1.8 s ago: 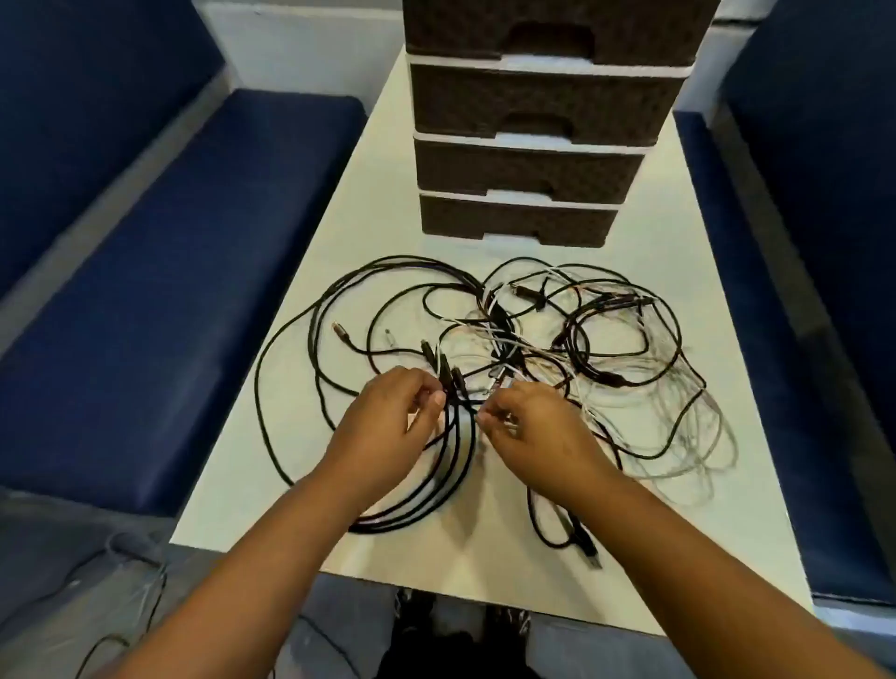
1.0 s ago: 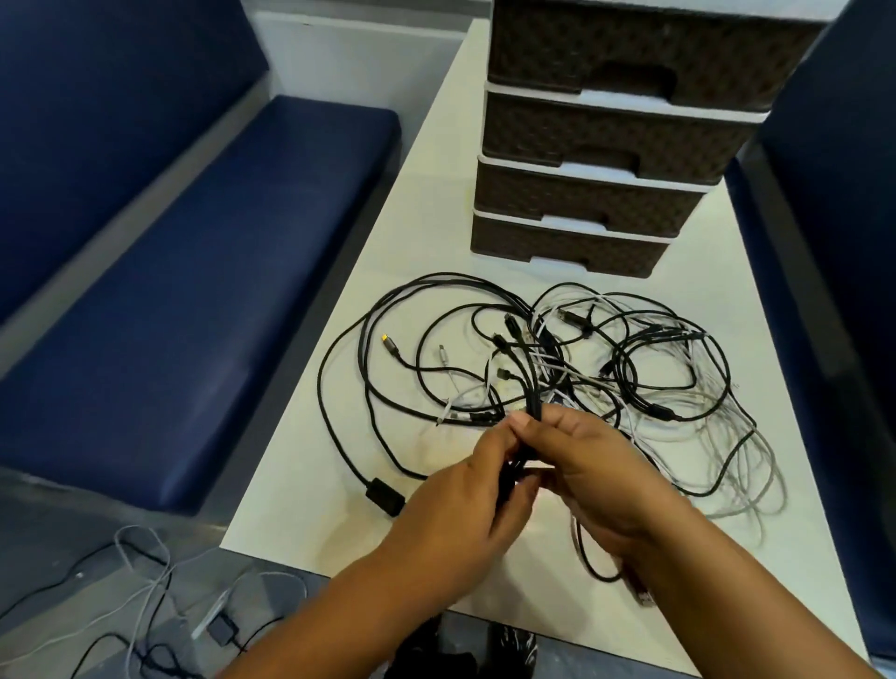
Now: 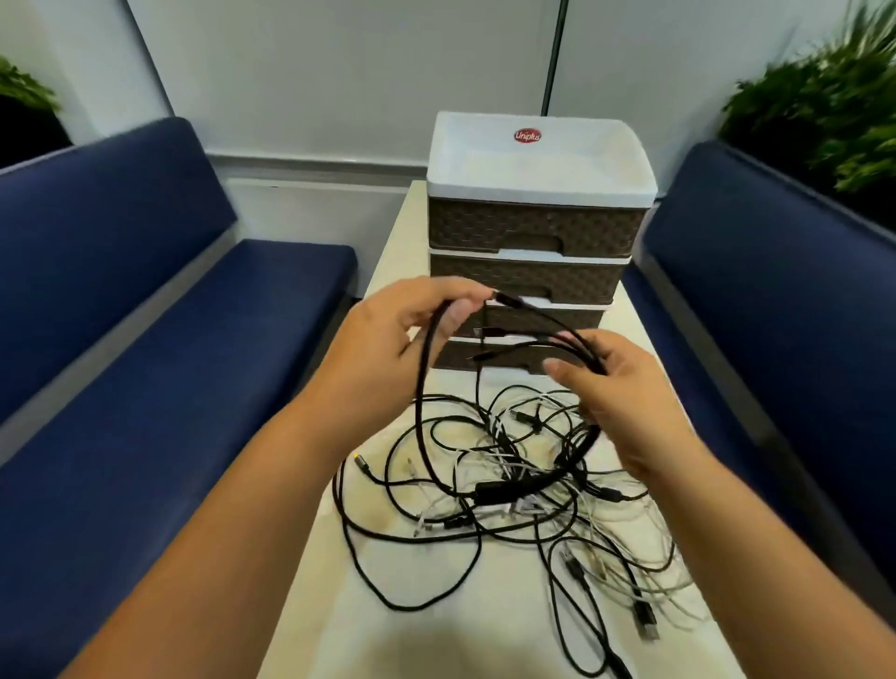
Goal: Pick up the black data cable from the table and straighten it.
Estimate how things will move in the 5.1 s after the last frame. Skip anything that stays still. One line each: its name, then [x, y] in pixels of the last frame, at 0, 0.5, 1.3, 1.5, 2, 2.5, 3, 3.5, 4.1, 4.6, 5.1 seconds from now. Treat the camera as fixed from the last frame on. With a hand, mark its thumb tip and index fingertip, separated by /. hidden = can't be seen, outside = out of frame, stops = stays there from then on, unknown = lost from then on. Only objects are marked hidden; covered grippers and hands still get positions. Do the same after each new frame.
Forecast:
black multi-head charging cable: [504, 491] [503, 481] [574, 340] [594, 364] [662, 427] [866, 675] outside outside outside outside outside
left hand: [464, 299]/[492, 290] [411, 286]/[366, 219] [500, 349]/[501, 369] [486, 316]/[496, 339] [480, 256]/[493, 271] [562, 411]/[587, 432] outside outside outside [806, 623]/[840, 671] [576, 398]/[618, 403]
right hand: [546, 363]/[548, 346] [492, 327]/[497, 342] [625, 105]/[601, 125] [694, 129]/[659, 146] [788, 191]/[739, 204] outside [807, 636]/[800, 667] outside outside outside [622, 554]/[592, 585]

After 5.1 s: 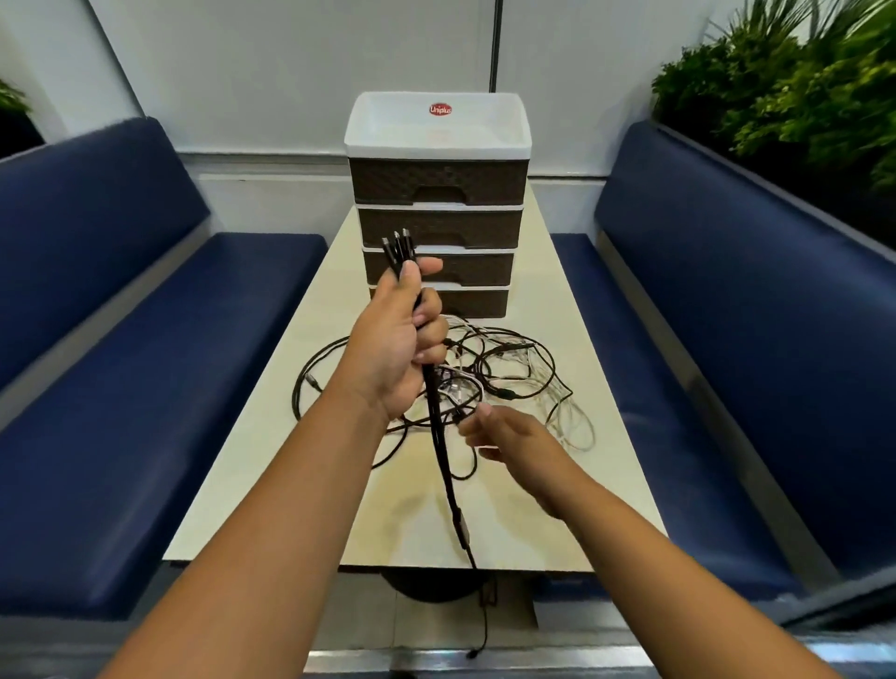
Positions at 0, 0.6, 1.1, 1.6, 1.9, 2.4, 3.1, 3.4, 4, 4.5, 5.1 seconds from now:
black multi-head charging cable: [448, 483] [419, 430] [431, 416] [427, 433] [424, 437] [396, 416] [371, 454] [324, 402] [319, 429] [352, 444] [358, 425]
black multi-head charging cable: [504, 393] [506, 372] [487, 249] [427, 341] [431, 365] [419, 362] [408, 404] [379, 389] [361, 395] [396, 378] [403, 360]
left hand: [408, 265]/[441, 269] [401, 255]/[418, 265] [401, 237]/[447, 268] [414, 260]/[429, 263] [406, 249]/[429, 249] [346, 204]/[354, 230] [394, 294]/[387, 312] [402, 247]/[383, 267] [367, 242]/[378, 260] [426, 270]/[424, 277] [421, 244]/[419, 246]
right hand: [478, 402]/[463, 433] [499, 370]/[507, 372] [490, 226]/[464, 245] [440, 356]/[432, 371] [442, 378]/[442, 402] [512, 407]/[508, 408] [442, 325]/[406, 310] [406, 322]/[407, 291] [428, 209]/[413, 218] [455, 119]/[434, 131] [429, 271]/[428, 256]

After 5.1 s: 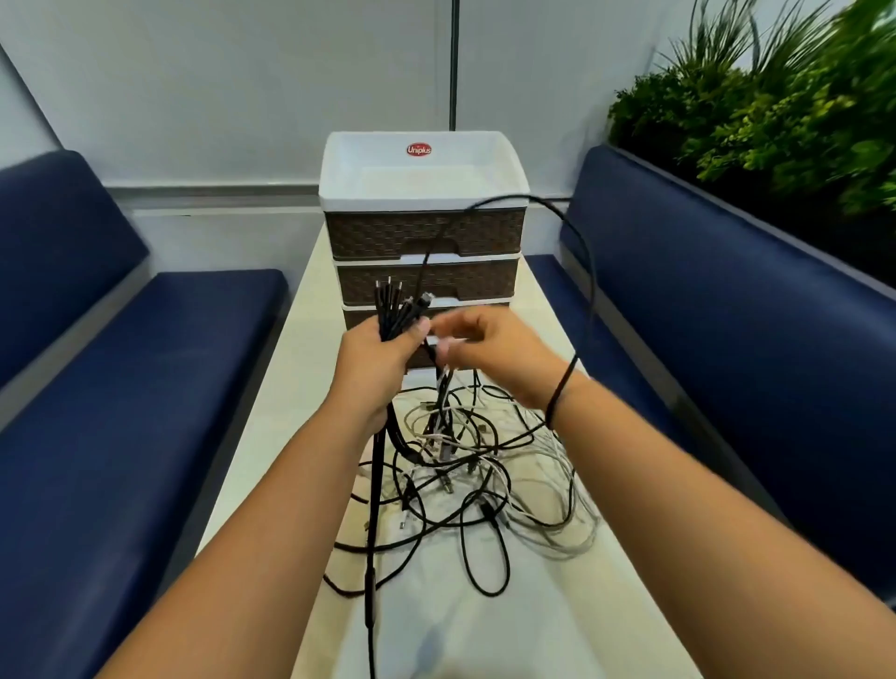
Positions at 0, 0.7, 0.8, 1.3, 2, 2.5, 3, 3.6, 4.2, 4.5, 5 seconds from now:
black multi-head charging cable: [371, 553] [367, 531] [369, 531] [344, 502] [390, 622] outside outside outside [321, 650] [285, 613] [261, 580]
black multi-head charging cable: [416, 458] [396, 429] [396, 433] [368, 391] [457, 535] outside outside outside [330, 563] [312, 537] [289, 524]
tangle of white and black cables: [504, 469] [504, 469] [504, 469] [504, 469] [504, 469] [504, 469] [504, 469] [504, 469] [504, 469] [504, 469] [474, 436]
left hand: [425, 318]/[423, 319] [396, 284]/[393, 284] [392, 288]/[388, 289] [315, 221]/[314, 226] [468, 317]/[459, 313] [515, 371]/[531, 442] [573, 442]/[594, 511] [358, 376]/[335, 490] [260, 364]/[235, 415] [280, 355]/[255, 396] [278, 368]/[257, 395]
right hand: [438, 349]/[433, 328] [430, 367]/[423, 375] [438, 364]/[432, 373] [430, 411]/[431, 404] [650, 226]/[625, 242] [665, 575]/[656, 605] outside outside [393, 502]/[392, 511] [354, 449]/[348, 444] [378, 435]/[388, 419]

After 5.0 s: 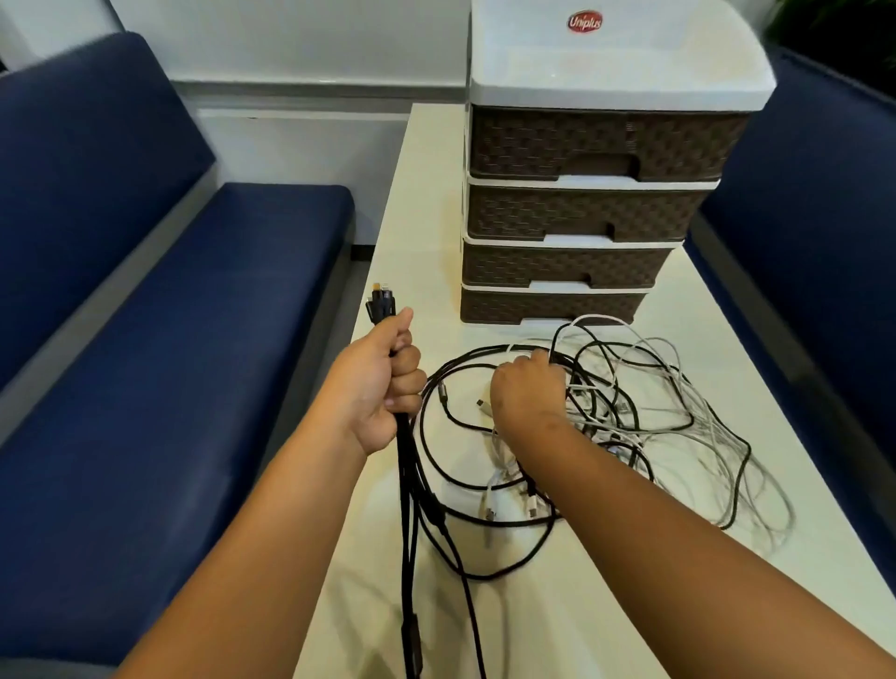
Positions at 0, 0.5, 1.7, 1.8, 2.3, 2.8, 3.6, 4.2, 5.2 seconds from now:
black multi-head charging cable: [407, 574] [402, 580] [425, 603] [424, 600] [415, 615] [454, 598] [508, 584] [535, 655] outside
black multi-head charging cable: [433, 510] [429, 511] [453, 530] [450, 531] [436, 549] [484, 541] [530, 506] [564, 626] outside
thick black cable with grey plug: [469, 354] [469, 354] [469, 354] [469, 354] [466, 460] [512, 520] [612, 527] [588, 567] [595, 678]
tangle of white and black cables: [637, 420] [640, 418] outside stops
left hand: [411, 315]/[393, 350] [412, 313]/[392, 349] [436, 324]/[417, 359] [435, 326]/[417, 361] [420, 344]/[408, 374] [496, 305]/[499, 345] [474, 242]/[528, 271] [614, 359]/[650, 386] [685, 393]/[742, 427]
right hand: [500, 398]/[509, 379] [524, 371]/[516, 365] [533, 430]/[533, 436] [485, 467]/[481, 468] [460, 452]/[466, 463] [516, 482]/[507, 494] [614, 345]/[565, 353] [621, 287]/[601, 312] [692, 402]/[712, 409]

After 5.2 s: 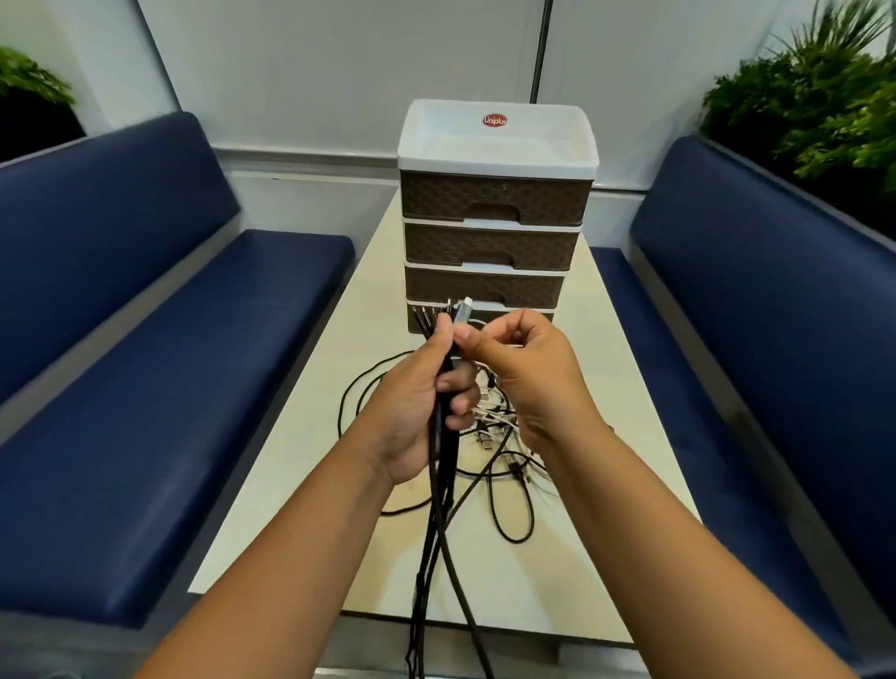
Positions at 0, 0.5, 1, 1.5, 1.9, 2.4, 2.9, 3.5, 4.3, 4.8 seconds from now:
black multi-head charging cable: [424, 567] [386, 532] [379, 507] [379, 510] [391, 523] [386, 513] [385, 547] [431, 663] outside [423, 582]
black multi-head charging cable: [442, 504] [398, 479] [392, 462] [398, 477] [413, 487] [406, 475] [403, 497] [438, 601] [495, 652] [415, 538]
thick black cable with grey plug: [455, 581] [447, 578] [430, 568] [468, 557] [472, 582] [436, 563] [425, 617] outside outside [430, 625]
left hand: [449, 316]/[487, 339] [390, 297]/[379, 324] [403, 297]/[393, 320] [472, 329]/[481, 350] [492, 347]/[485, 364] [472, 339]/[468, 356] [467, 342]/[469, 366] [474, 351]/[471, 403] [537, 363]/[484, 447] [358, 273]/[355, 352]
right hand: [457, 323]/[479, 334] [487, 460]/[499, 485] [506, 414]/[509, 428] [523, 328]/[515, 333] [527, 337]/[512, 339] [508, 430]/[519, 406] [526, 433]/[517, 429] [556, 590]/[541, 594] outside/[447, 612] [389, 596]/[392, 611]

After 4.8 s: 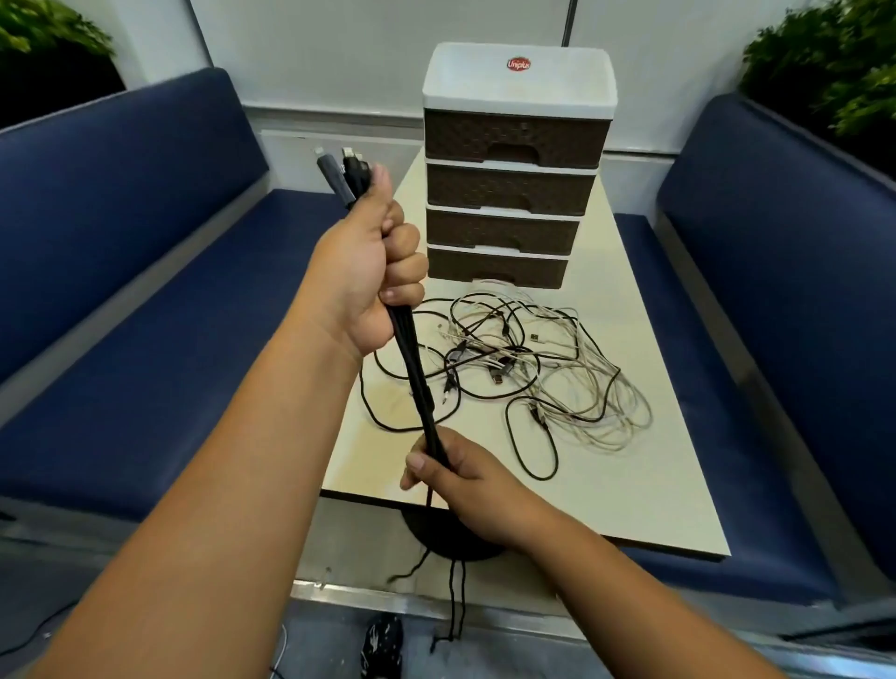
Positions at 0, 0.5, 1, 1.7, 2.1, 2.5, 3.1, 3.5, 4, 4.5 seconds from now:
black multi-head charging cable: [431, 434] [374, 408] [349, 384] [352, 365] [368, 357] [378, 355] [377, 334] [371, 337] [395, 334] [390, 329]
black multi-head charging cable: [426, 400] [374, 358] [363, 340] [369, 327] [386, 321] [399, 309] [391, 271] [388, 284] [419, 279] [411, 273]
thick black cable with grey plug: [435, 455] [378, 428] [341, 398] [344, 383] [358, 375] [366, 368] [367, 361] [365, 348] [387, 343] [383, 343]
black cable with grey plug: [396, 430] [396, 430] [408, 433] [433, 203] [442, 180] [429, 222] [431, 262] [455, 208] [463, 195] [468, 203]
left hand: [384, 167]/[381, 232] [354, 189]/[339, 224] [366, 191]/[351, 223] [382, 177]/[369, 208] [390, 158]/[392, 201] [405, 142]/[423, 187] [357, 110]/[370, 139] [410, 136]/[387, 152] [465, 146]/[472, 155] [447, 137]/[449, 133]
right hand: [402, 456]/[405, 470] [460, 384]/[445, 384] [467, 345]/[456, 342] [508, 45]/[496, 40] outside [439, 195]/[436, 186] [450, 304]/[451, 312] [488, 171]/[473, 173] [490, 123]/[487, 78] [477, 187]/[479, 206]

